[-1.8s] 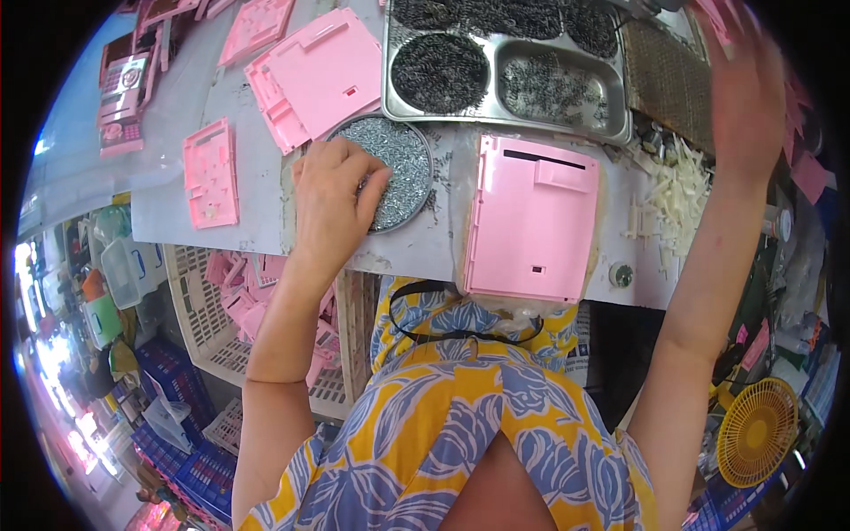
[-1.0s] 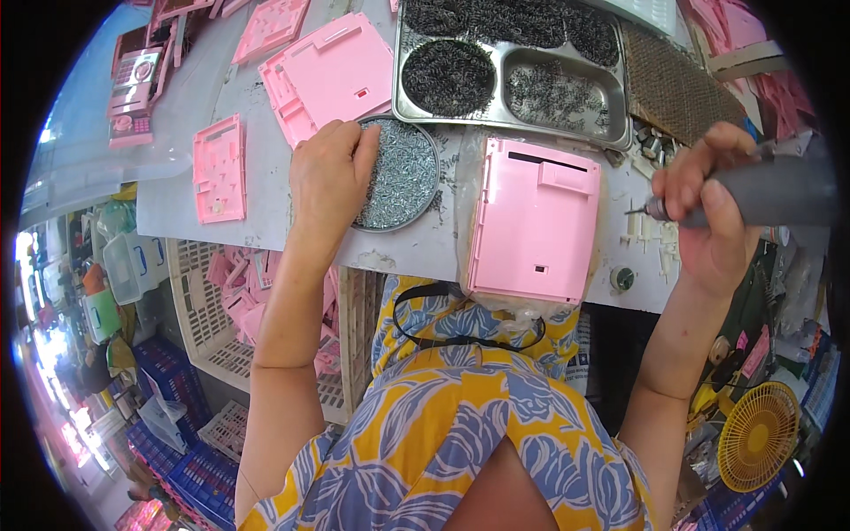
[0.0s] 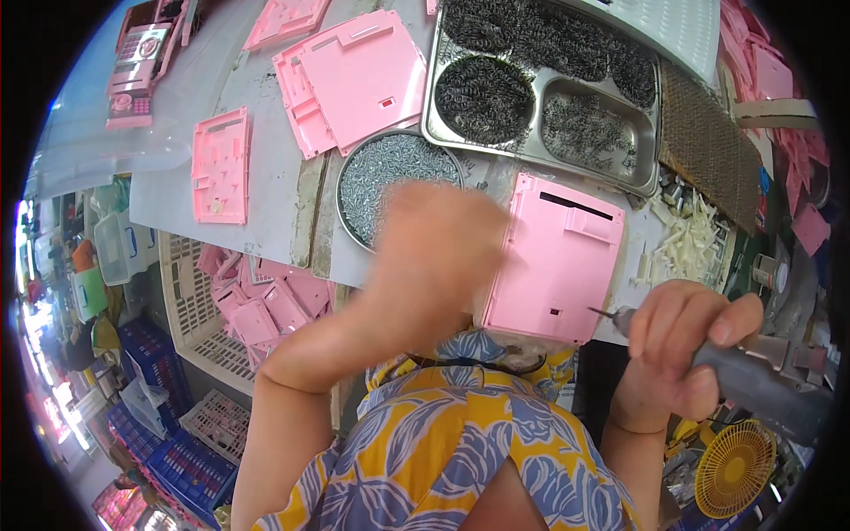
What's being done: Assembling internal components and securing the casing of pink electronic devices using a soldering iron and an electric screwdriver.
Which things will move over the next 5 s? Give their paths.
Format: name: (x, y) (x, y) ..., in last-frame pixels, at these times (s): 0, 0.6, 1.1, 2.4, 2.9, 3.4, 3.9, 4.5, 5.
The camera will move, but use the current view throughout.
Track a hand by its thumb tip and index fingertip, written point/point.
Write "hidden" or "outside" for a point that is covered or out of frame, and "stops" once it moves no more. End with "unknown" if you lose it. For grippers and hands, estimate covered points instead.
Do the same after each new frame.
grey electric screwdriver: (734, 374) (703, 430) (680, 449) (739, 376) (755, 378) (767, 281) (778, 265) (742, 304) (720, 178)
left hand: (501, 271)/(503, 252) (401, 145)/(387, 143) (557, 331)/(552, 325) (575, 297)/(570, 289) (591, 300)/(603, 292) (521, 212)/(519, 191) (412, 186)/(398, 187) (526, 260)/(526, 252) (417, 192)/(414, 186)
right hand: (693, 398)/(719, 326) (655, 414)/(681, 374) (606, 397)/(632, 388) (694, 361)/(719, 321) (725, 372)/(744, 328) (722, 254)/(734, 227) (743, 252)/(755, 201) (655, 323)/(681, 238) (622, 154)/(624, 97)

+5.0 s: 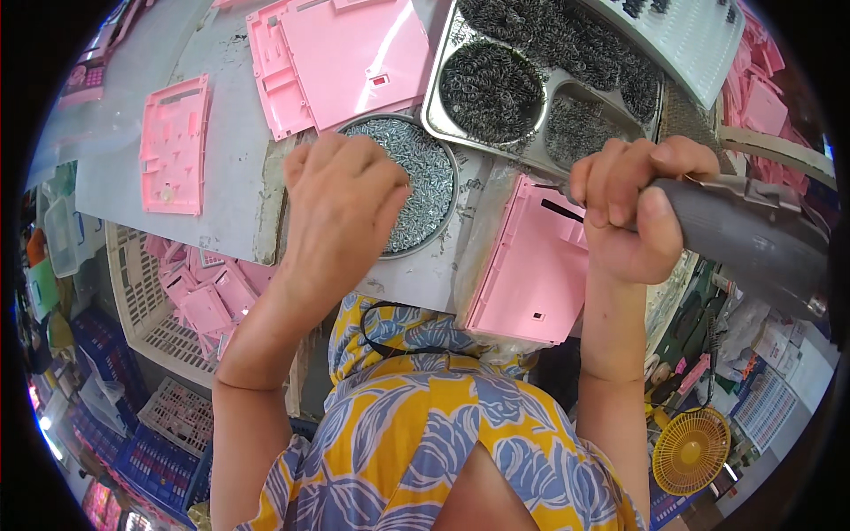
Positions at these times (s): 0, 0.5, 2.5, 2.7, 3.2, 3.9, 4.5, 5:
grey electric screwdriver: (724, 230) (699, 240) (708, 377) (681, 402) (620, 439) (754, 454) (763, 312) (759, 240)
pink device with closed back cover: (537, 263) (537, 263) (537, 263) (537, 263) (537, 263) (479, 320) hidden hidden
left hand: (401, 187)/(398, 181) (407, 159)/(390, 162) (487, 274)/(493, 268) (486, 293)/(499, 287) (413, 260)/(455, 225) (506, 287)/(513, 231) outside outside
right hand: (656, 205)/(665, 145) (579, 191)/(600, 159) (604, 380)/(637, 313) (597, 433)/(629, 373) (487, 400)/(506, 389) (728, 503)/(746, 473) (725, 351)/(769, 244) (662, 294)/(688, 205)

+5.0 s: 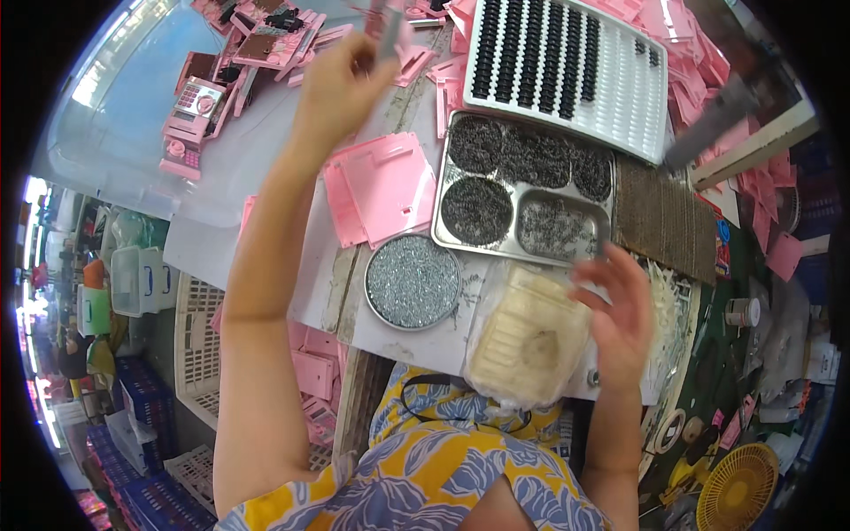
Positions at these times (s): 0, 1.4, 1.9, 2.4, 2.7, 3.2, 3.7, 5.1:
open pink device with circuit board: (385, 32) (537, 333) stops
small black wheel: hidden hidden hidden hidden hidden (583, 96) hidden (549, 373)
left hand: (391, 66)/(379, 67) (527, 404)/(540, 388) (514, 431)/(527, 423) (465, 415)/(467, 409) (471, 408)/(480, 394) (484, 401)/(488, 390) (485, 397)/(489, 387) (576, 253)/(567, 241)
right hand: (598, 314)/(614, 243) (600, 338)/(601, 334) (538, 420)/(543, 388) (490, 398)/(493, 383) (490, 396)/(496, 384) (592, 104)/(595, 94) (708, 186)/(716, 173) (620, 330)/(627, 327)

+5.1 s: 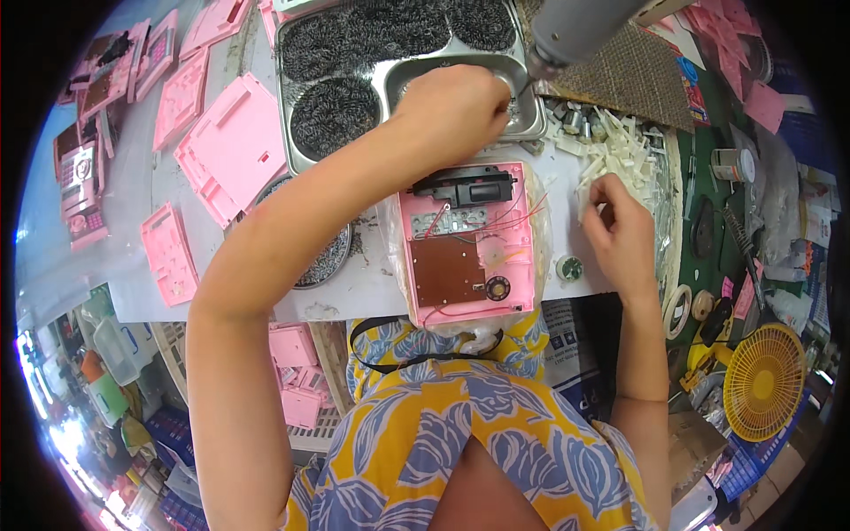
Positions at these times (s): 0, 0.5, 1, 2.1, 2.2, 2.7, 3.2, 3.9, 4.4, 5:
white plastic latch: hidden (617, 205) (543, 258) (571, 258) (536, 263) (517, 255) (494, 253) (505, 256) stops
small metal spring: hidden hidden (499, 237) (499, 258) (502, 260) hidden hidden hidden hidden hidden
silver plastic button: hidden hidden hidden hidden hidden hidden hidden (592, 126) (605, 131) (579, 191)
left hand: (501, 125)/(485, 113) (481, 84)/(485, 67) (481, 233)/(500, 236) (491, 278)/(489, 270) (480, 299)/(485, 288) (474, 307)/(489, 289) (466, 304)/(482, 286) (475, 305)/(485, 291) (575, 167)/(592, 148) (579, 209)/(590, 178)
right hand: (588, 209)/(596, 203) (606, 212)/(610, 192) (553, 277)/(545, 245) (576, 276)/(577, 249) (555, 274)/(555, 251) (532, 265)/(527, 243) (527, 256)/(520, 240) (594, 134)/(601, 119) (587, 172)/(600, 153) (606, 211)/(595, 188)

